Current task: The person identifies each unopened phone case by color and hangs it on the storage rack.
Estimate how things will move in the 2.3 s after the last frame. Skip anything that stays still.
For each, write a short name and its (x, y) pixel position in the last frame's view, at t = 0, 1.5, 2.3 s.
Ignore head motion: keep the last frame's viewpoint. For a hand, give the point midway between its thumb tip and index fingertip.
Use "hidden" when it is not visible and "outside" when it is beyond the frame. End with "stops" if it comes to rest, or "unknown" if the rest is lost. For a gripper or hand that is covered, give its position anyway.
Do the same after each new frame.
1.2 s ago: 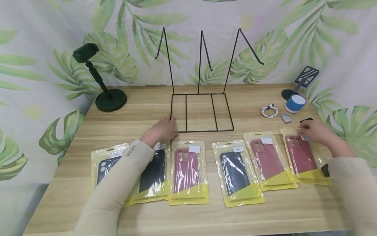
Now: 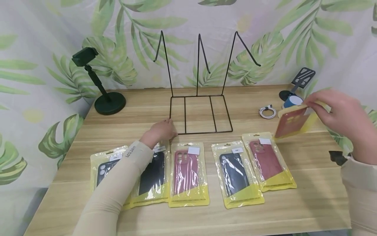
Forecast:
red phone case in yellow pouch: (293, 122) (239, 79) (228, 63)
right hand: (298, 105) (245, 52) (238, 37)

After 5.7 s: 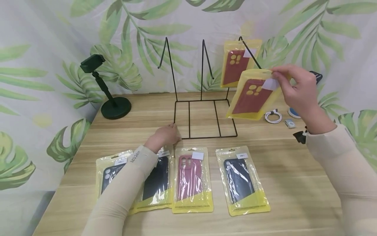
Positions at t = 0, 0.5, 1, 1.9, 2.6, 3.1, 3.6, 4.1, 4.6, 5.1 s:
red phone case in yellow pouch: (253, 96) (248, 92) (243, 85) (230, 70) stops
black phone case in yellow pouch: (240, 180) (240, 180) (240, 180) (240, 180) (240, 180) (240, 180) (240, 180) (239, 178) (236, 165) (234, 156)
right hand: (264, 73) (254, 66) (249, 56) (244, 47) (256, 56) (245, 113) (231, 149) (234, 147) (236, 133) (236, 127)

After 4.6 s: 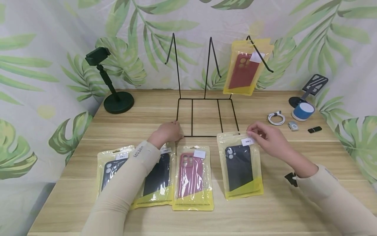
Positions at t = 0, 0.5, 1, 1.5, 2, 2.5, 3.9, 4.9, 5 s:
black phone case in yellow pouch: (240, 165) (239, 156) (224, 129) (213, 106) (213, 100) (210, 88) (206, 67) stops
right hand: (240, 133) (242, 127) (233, 110) (228, 85) (224, 76) (219, 64) (215, 43) (211, 93) (208, 103)

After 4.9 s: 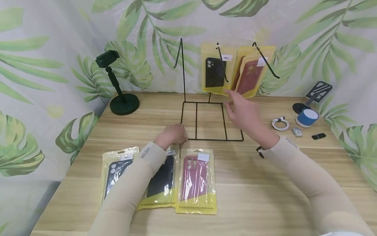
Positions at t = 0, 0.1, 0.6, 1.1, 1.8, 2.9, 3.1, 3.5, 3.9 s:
red phone case in yellow pouch: (196, 180) (196, 180) (196, 180) (195, 180) (203, 169) (265, 104) (266, 103) (261, 97) (256, 89)
right hand: (217, 97) (214, 106) (203, 144) (202, 154) (212, 140) (291, 83) (289, 79) (281, 74) (276, 65)

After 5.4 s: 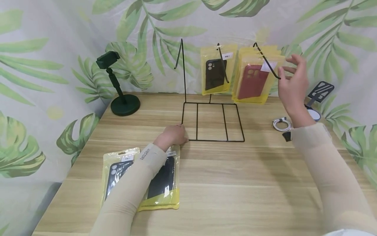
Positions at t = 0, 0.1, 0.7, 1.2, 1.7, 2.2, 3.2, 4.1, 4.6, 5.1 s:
black phone case in yellow pouch: (161, 178) (161, 178) (161, 178) (161, 178) (161, 177) (164, 176) (191, 160) (225, 113) (221, 105) (219, 97)
right hand: (276, 61) (275, 70) (233, 131) (232, 135) stops

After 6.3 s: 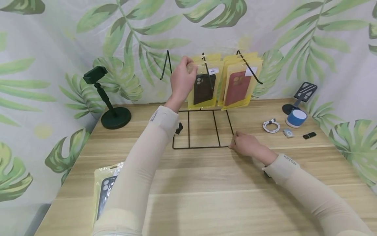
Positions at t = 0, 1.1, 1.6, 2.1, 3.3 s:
black phone case in yellow pouch: (108, 193) (108, 193) (108, 193) (110, 199) (138, 185)
left hand: (189, 65) (144, 144) (121, 160) (101, 167) (126, 148)

